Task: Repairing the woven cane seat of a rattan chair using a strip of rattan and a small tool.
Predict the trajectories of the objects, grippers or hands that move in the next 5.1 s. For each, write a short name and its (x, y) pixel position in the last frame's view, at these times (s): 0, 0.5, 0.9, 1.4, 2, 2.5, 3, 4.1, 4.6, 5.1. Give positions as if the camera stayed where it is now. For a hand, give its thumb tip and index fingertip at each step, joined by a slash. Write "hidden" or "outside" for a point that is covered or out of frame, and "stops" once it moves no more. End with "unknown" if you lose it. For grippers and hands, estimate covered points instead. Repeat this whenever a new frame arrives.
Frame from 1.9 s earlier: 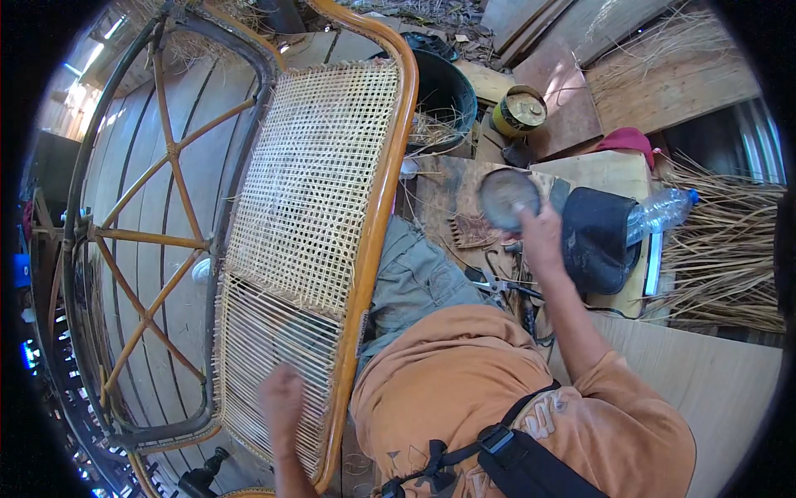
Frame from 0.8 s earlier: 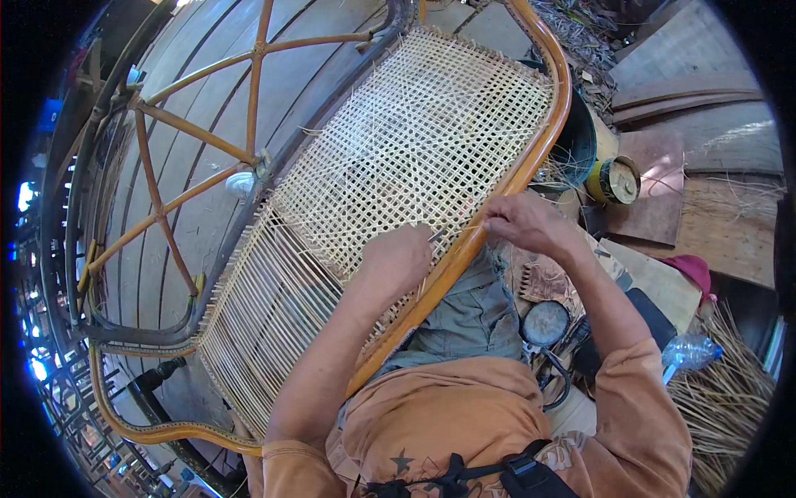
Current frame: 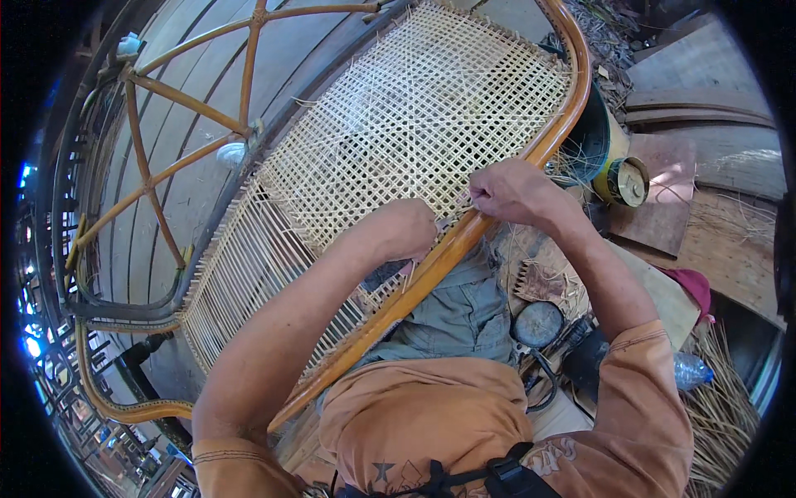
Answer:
small knife with dark wrapped handle: (400, 261) (413, 251) (398, 262) (394, 216) (398, 212) hidden hidden (301, 240) (371, 231) (366, 264)
left hand: (425, 244)/(415, 248) (424, 263)/(426, 261) (422, 255)/(421, 256) (440, 222)/(421, 222) (391, 219)/(379, 224) (428, 230)/(418, 231) (426, 235)/(417, 239) (357, 224)/(332, 231) (411, 225)/(396, 225) (421, 232)/(418, 235)
right hand: (484, 197)/(485, 197) (483, 195)/(484, 194) (477, 201)/(479, 195) (472, 200)/(481, 195) (451, 190)/(461, 191) (465, 200)/(471, 198) (456, 203)/(465, 199) (421, 205)/(423, 196) (459, 196)/(463, 193) (465, 196)/(468, 191)

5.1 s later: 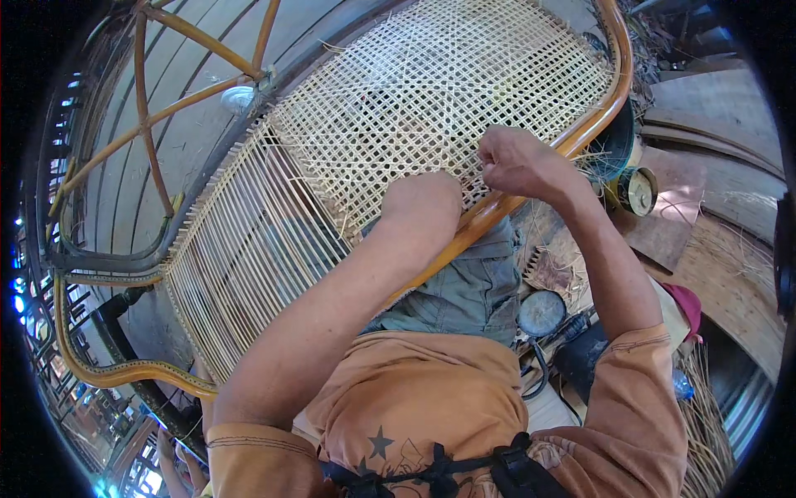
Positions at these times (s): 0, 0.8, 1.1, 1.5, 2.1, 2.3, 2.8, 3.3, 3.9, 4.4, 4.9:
small knife with dark wrapped handle: (377, 227) (357, 192) (329, 174) (433, 176) (421, 173) (421, 171) (415, 168) (412, 165) (414, 166) (401, 167) (436, 243)
thin rattan strip: hidden (441, 181) hidden hidden hidden hidden hidden hidden (495, 186) (494, 173) (507, 181)
left hand: (443, 200)/(437, 202) (413, 187)/(387, 191) (382, 165)/(355, 162) (445, 195)/(416, 195) (435, 186)/(414, 197) (432, 184)/(412, 195) (440, 184)/(403, 196) (431, 183)/(404, 194) (434, 179)/(399, 192) (420, 169)/(390, 188) (459, 216)/(458, 231)
right hand: (493, 170)/(496, 165) (472, 184)/(480, 175) (497, 172)/(508, 169) (504, 181)/(518, 182) (473, 174)/(497, 170) (463, 182)/(486, 172) (505, 183)/(523, 186) (509, 189)/(519, 188) (516, 193)/(530, 194) (507, 164)/(502, 174) (531, 178)/(523, 179)

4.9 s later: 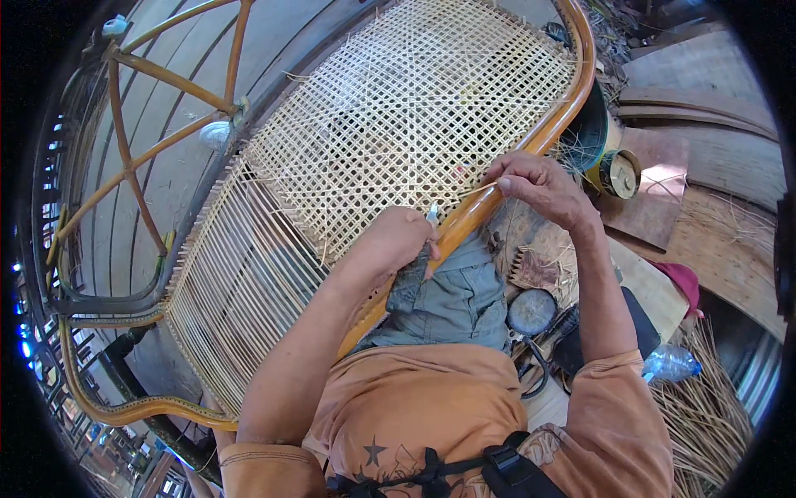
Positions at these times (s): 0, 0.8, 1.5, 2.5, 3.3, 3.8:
small knife with dark wrapped handle: (415, 259) (420, 262) hidden (437, 257) (411, 211) (413, 202)
thin rattan strip: (478, 189) (477, 189) hidden (447, 184) (461, 194) (462, 181)
left hand: (434, 230)/(436, 244) (438, 223)/(441, 236) (442, 241)/(436, 239) (447, 234)/(447, 250) (438, 209)/(424, 201) (410, 216)/(392, 227)
right hand: (500, 183)/(495, 185) (503, 179)/(498, 178) (438, 179)/(446, 178) (457, 169)/(447, 156) (476, 189)/(479, 181) (475, 185)/(482, 184)

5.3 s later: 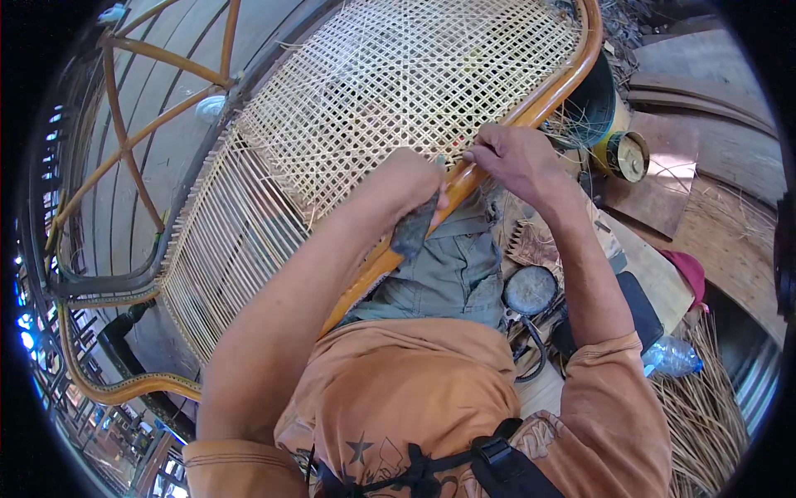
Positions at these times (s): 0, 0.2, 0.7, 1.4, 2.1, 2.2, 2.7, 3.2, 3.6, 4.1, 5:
small knife with dark wrapped handle: (419, 215) (412, 218) (401, 213) (398, 218) (404, 219) (403, 215) (417, 238) (405, 260) (395, 277) (383, 299) (371, 304)
left hand: (439, 183)/(444, 198) (437, 187)/(437, 204) (434, 192)/(428, 208) (429, 191)/(432, 205) (434, 189)/(439, 204) (432, 188)/(437, 201) (441, 194)/(428, 204) (454, 187)/(448, 193) (417, 243)/(409, 240) (407, 277)/(397, 282) (394, 277)/(393, 283)
right hand: (475, 153)/(486, 154) (475, 152)/(484, 154) (471, 151)/(485, 149) (472, 149)/(486, 149) (472, 148)/(487, 150) (472, 148)/(486, 149) (474, 148)/(488, 147) (447, 142)/(450, 139) (458, 156)/(462, 150) (449, 165)/(461, 158) (448, 147)/(471, 145)

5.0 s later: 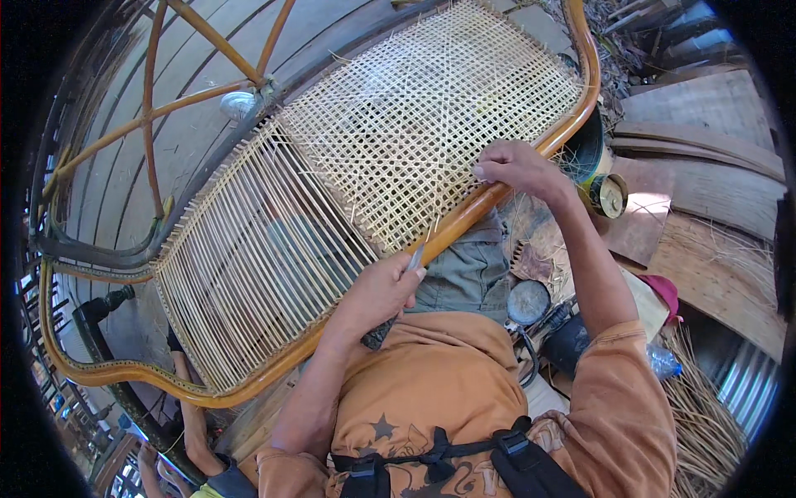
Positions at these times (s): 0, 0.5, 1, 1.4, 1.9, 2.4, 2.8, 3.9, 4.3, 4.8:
small knife with dark wrapped handle: (397, 299) (418, 239) (447, 173) (430, 172) (400, 220) (398, 226) (395, 233) (438, 174) (438, 178) (419, 145)
thin rattan strip: (474, 182) (496, 162) (493, 174) (499, 177) (490, 174) (490, 180) (494, 181) (544, 195) (537, 202) (535, 214)
left hand: (422, 274)/(418, 282) (440, 240)/(434, 242) (466, 177)/(454, 179) (446, 177)/(437, 184) (419, 175)/(418, 185) (407, 175)/(408, 184) (398, 178)/(399, 191) (440, 178)/(423, 180) (437, 177)/(421, 182) (464, 171)/(457, 169)
right hand: (477, 169)/(491, 171) (504, 159)/(500, 165) (517, 165)/(522, 164) (534, 182)/(533, 190) (541, 167)/(537, 164) (529, 171)/(522, 172) (539, 175)/(533, 174) (511, 178)/(513, 179) (494, 183)/(498, 186) (494, 191)/(495, 196)

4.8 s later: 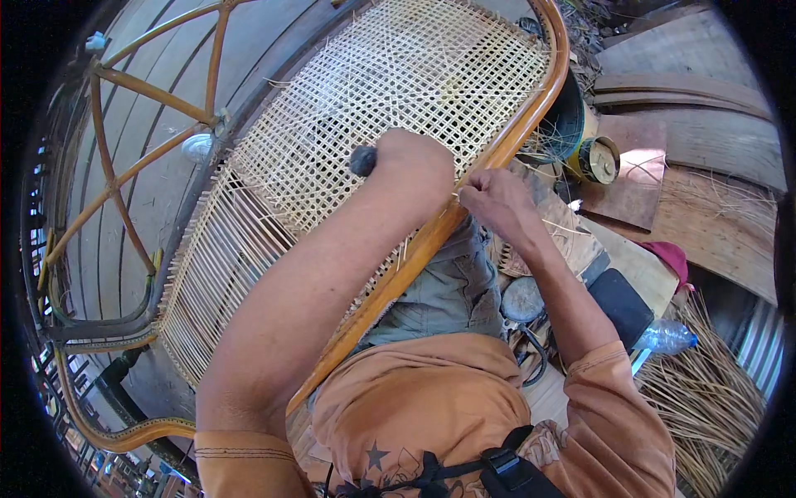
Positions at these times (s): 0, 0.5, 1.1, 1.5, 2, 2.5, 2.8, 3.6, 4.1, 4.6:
small knife with dark wrapped handle: (373, 163) (360, 146) (285, 162) (355, 159) (362, 157) (356, 158) (349, 155) (269, 187) (326, 175) (353, 160)
thin rattan strip: (516, 212) (542, 233) (413, 174) (449, 183) (451, 184) (444, 182) (435, 183) (395, 184) (424, 192) (438, 191)
left hand: (427, 182)/(420, 179) (415, 182)/(410, 175) (386, 179)/(356, 174) (416, 185)/(404, 182) (415, 183)/(410, 183) (410, 186)/(405, 183) (410, 183)/(401, 177) (348, 181)/(326, 186) (387, 184)/(381, 185) (402, 186)/(397, 184)
right hand: (466, 195)/(470, 198) (463, 191)/(471, 195) (423, 179)/(433, 181) (452, 190)/(454, 174) (456, 191)/(458, 178) (447, 193)/(450, 187) (448, 192)/(449, 183) (438, 175)/(442, 171) (433, 195)/(444, 200) (441, 201)/(448, 201)

